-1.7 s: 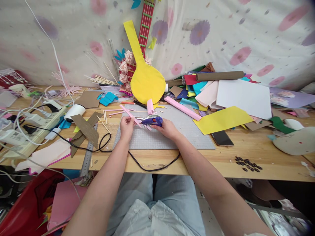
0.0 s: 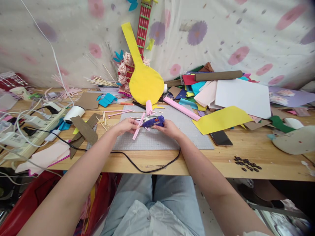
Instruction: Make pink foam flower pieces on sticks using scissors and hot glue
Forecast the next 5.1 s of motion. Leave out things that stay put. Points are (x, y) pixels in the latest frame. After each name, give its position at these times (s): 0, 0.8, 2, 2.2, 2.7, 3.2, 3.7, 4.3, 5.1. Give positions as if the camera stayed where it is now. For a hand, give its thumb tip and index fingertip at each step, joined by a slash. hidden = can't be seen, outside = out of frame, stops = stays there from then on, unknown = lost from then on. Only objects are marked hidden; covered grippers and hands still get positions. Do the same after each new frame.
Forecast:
blue hot glue gun: (155, 122) (155, 122) (160, 117) (161, 117) (178, 111) (161, 118) (162, 117) (165, 115) (180, 113)
pink foam strip wrapped on a stick: (139, 126) (138, 128) (138, 130) (138, 130) (139, 128) (139, 128) (139, 129) (139, 130) (134, 117)
left hand: (142, 128)/(141, 127) (142, 129)/(140, 129) (140, 132)/(139, 133) (140, 132)/(139, 133) (141, 129)/(140, 129) (142, 130)/(140, 130) (142, 131)/(140, 131) (141, 132)/(140, 131) (137, 116)/(135, 118)
right hand: (153, 127)/(154, 125) (153, 127)/(154, 126) (158, 121)/(160, 121) (158, 120)/(161, 121) (173, 113)/(174, 116) (159, 122)/(160, 122) (159, 121)/(161, 121) (162, 118)/(164, 120) (165, 112)/(169, 106)

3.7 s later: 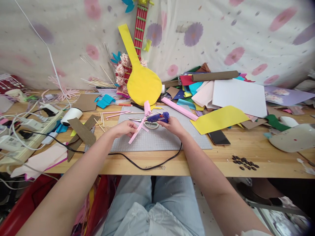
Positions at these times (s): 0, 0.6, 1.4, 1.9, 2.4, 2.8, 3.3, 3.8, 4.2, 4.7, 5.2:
blue hot glue gun: (160, 117) (163, 116) (177, 114) stops
pink foam strip wrapped on a stick: (137, 130) (137, 131) (132, 118) (132, 119) (132, 119) (131, 119) (131, 119) (129, 119) (129, 119) (128, 119) (131, 120)
left hand: (141, 132)/(138, 132) (140, 133)/(138, 133) (135, 118)/(133, 119) (135, 119)/(132, 120) (135, 119)/(134, 119) (135, 119)/(133, 120) (137, 120)/(134, 120) (134, 119)/(131, 119) (133, 118)/(131, 119) (133, 119)/(131, 120) (138, 121)/(135, 120)
right hand: (157, 122)/(159, 122) (160, 119)/(163, 120) (163, 112)/(167, 107) (141, 123)/(144, 120) (141, 124)/(142, 124) (141, 125)/(140, 126) (139, 125)/(138, 124) (146, 119)/(146, 123) (140, 125)/(142, 127) (150, 116)/(152, 126) (140, 124)/(145, 121)

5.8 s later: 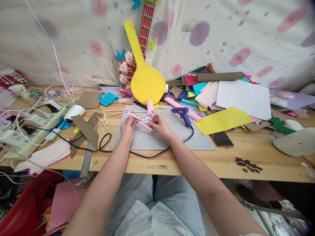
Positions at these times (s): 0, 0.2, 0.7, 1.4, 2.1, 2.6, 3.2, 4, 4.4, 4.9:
left hand: (133, 115)/(134, 117) (133, 116)/(133, 117) (133, 116)/(133, 116) (139, 117)/(138, 119) (137, 117)/(139, 120) (137, 117)/(139, 118) (141, 119)/(140, 120) (134, 116)/(136, 119) (123, 115)/(122, 120) (119, 114)/(126, 117)
right hand: (148, 123)/(153, 121) (148, 125)/(152, 122) (147, 125)/(150, 124) (139, 124)/(138, 125) (142, 123)/(143, 127) (142, 124)/(143, 126) (143, 123)/(144, 129) (145, 125)/(146, 130) (150, 122)/(148, 128) (146, 129)/(148, 132)

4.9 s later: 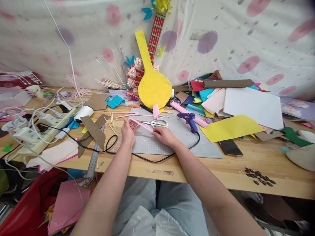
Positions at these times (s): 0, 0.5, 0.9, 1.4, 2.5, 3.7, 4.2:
white-handled scissors: (157, 123) (157, 123) (157, 123) (157, 123) (162, 121) (154, 128) (161, 129)
pink foam strip wrapped on a stick: (142, 125) (143, 127) (143, 126) (142, 124) (140, 119) (144, 119) (146, 124)
left hand: (127, 117)/(133, 120) (134, 118)/(135, 121) (137, 118)/(138, 120) (142, 120)/(143, 121) (147, 124)/(147, 124) (146, 121)/(147, 122) (146, 122)/(149, 125)
right hand: (152, 132)/(154, 135) (151, 134)/(154, 138) (150, 133)/(152, 137) (149, 133)/(151, 137) (160, 127)/(163, 123) (150, 132)/(157, 128) (156, 132)/(161, 129)

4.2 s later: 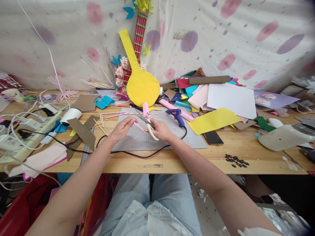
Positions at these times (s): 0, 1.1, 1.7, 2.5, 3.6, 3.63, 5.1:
white-handled scissors: (149, 126) (152, 124) (155, 123) stops
pink foam strip wrapped on a stick: (134, 122) (129, 126) (134, 129) (135, 119) hidden hidden (110, 119)
small pink foam sheet: (146, 109) (146, 109) (146, 109) (146, 109) (146, 109) (146, 109) (143, 117)
left hand: (134, 121)/(137, 123) (118, 120)/(115, 123) (121, 118)/(121, 118) (139, 121)/(139, 122) (135, 120)/(137, 116) (135, 119)/(137, 116) (131, 123)/(134, 122)
right hand: (145, 129)/(150, 126) (153, 127)/(156, 122) (153, 123)/(157, 124) (155, 125)/(156, 121) (157, 125)/(157, 124) (157, 125)/(157, 124) (145, 116)/(146, 111)

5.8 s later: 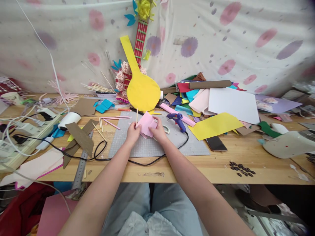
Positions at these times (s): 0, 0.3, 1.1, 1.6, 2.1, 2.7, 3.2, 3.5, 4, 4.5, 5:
small pink foam sheet: (146, 124) (141, 123) (132, 118) stops
long folded pink foam piece: (178, 114) (178, 114) (178, 114) (174, 112) (178, 95) (148, 119) stops
bare wooden stick: (137, 119) (126, 124) (126, 124) (133, 121) (122, 126) (122, 124) (122, 125) (121, 125) (133, 118) (123, 129) (124, 129)
narrow pink foam strip: (143, 135) (143, 135) (143, 135) (143, 135) (143, 135) (143, 135) (135, 126) (132, 133) (134, 133) (126, 129) (126, 130)
left hand: (142, 125)/(140, 125) (132, 122)/(129, 127) (129, 121)/(130, 128) (135, 124)/(139, 125) (121, 121)/(127, 124) (123, 121)/(123, 120) (122, 120)/(124, 121) (119, 120)/(122, 119) (127, 123)/(124, 119) (113, 129)/(113, 123) (112, 128)/(111, 123)
right hand: (150, 128)/(152, 118) (146, 128)/(148, 119) (175, 102)/(171, 104) (183, 121)/(184, 117) (189, 105)/(189, 102) (140, 126)/(141, 123) (140, 129)/(141, 127) (136, 132)/(137, 129) (141, 130)/(140, 130) (134, 135)/(136, 132) (136, 133)/(136, 133)

